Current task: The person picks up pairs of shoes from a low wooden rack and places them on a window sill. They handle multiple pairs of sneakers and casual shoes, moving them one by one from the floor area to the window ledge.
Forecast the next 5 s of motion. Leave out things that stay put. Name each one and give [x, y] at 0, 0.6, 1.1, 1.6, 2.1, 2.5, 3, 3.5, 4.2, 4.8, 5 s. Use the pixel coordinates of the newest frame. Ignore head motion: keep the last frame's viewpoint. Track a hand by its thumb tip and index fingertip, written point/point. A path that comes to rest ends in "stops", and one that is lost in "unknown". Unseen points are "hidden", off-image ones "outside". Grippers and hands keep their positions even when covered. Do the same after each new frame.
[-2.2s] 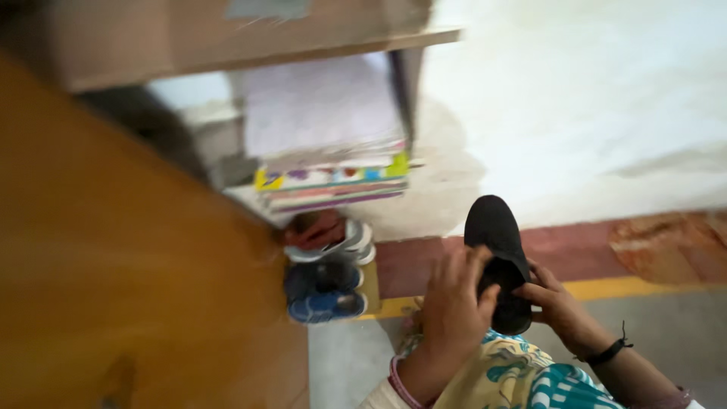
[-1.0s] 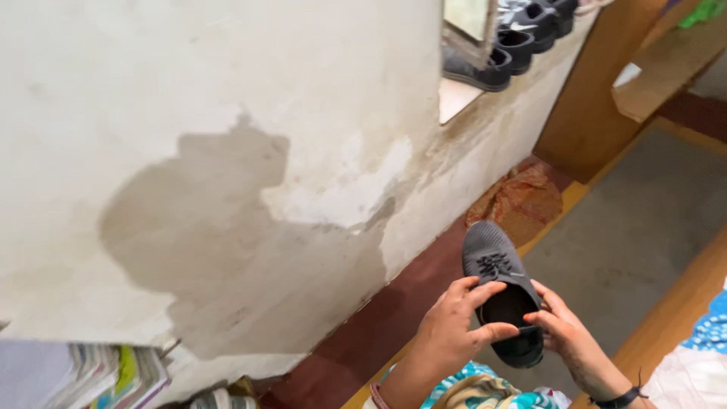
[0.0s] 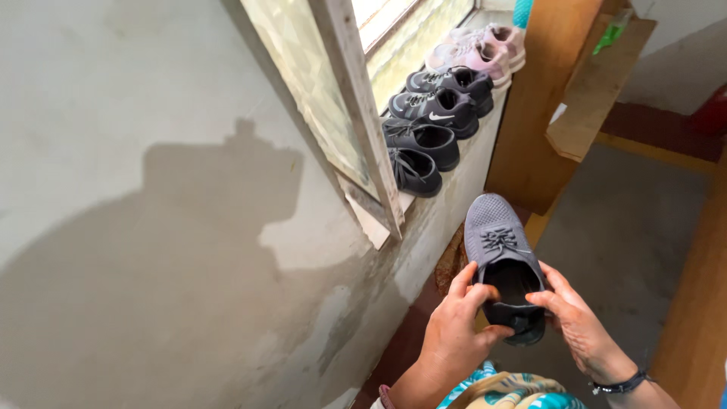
dark grey knit lace-up shoe: [504, 267] [473, 157] [411, 162] [372, 168] [360, 161] [360, 161] [360, 161] [358, 170] [383, 102] [381, 108] [381, 109]
left hand: [509, 340]/[492, 298] [509, 214]/[485, 200] [455, 186]/[433, 184] [405, 185]/[391, 182] [404, 164]/[392, 155] [419, 136]/[375, 146] [411, 135]/[377, 138] [394, 181]/[377, 181] [409, 111]/[398, 109] [401, 116]/[392, 110] [401, 118]/[396, 116]
right hand: [536, 295]/[527, 266] [503, 182]/[482, 165] [450, 167]/[430, 169] [418, 179]/[400, 178] [414, 160]/[395, 151] [437, 135]/[416, 112] [439, 128]/[419, 108] [443, 123]/[425, 102] [444, 120]/[424, 99] [436, 132]/[412, 108] [434, 133]/[410, 106]

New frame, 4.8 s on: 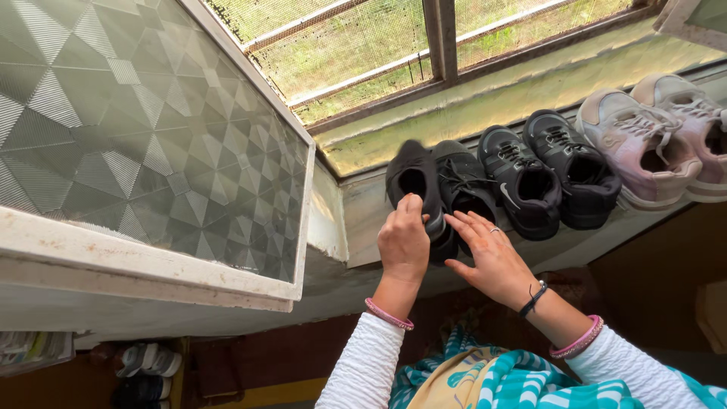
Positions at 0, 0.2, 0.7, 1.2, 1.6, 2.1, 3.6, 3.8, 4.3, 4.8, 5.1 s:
dark grey knit lace-up shoe: [136, 390] [136, 390] [136, 390] [136, 390] [136, 390] [136, 390] [136, 390] [136, 390] [136, 390] [136, 390] outside
left hand: [426, 214]/[418, 203] [427, 215]/[420, 209] [431, 217]/[427, 211] [433, 222]/[422, 200] [408, 274]/[383, 249] [362, 344]/[348, 333] outside outside outside outside outside
right hand: [448, 264]/[447, 215] [446, 263]/[447, 211] [444, 261]/[448, 211] [443, 260]/[450, 211] [444, 266]/[448, 217] [387, 353]/[372, 317] outside outside outside outside outside

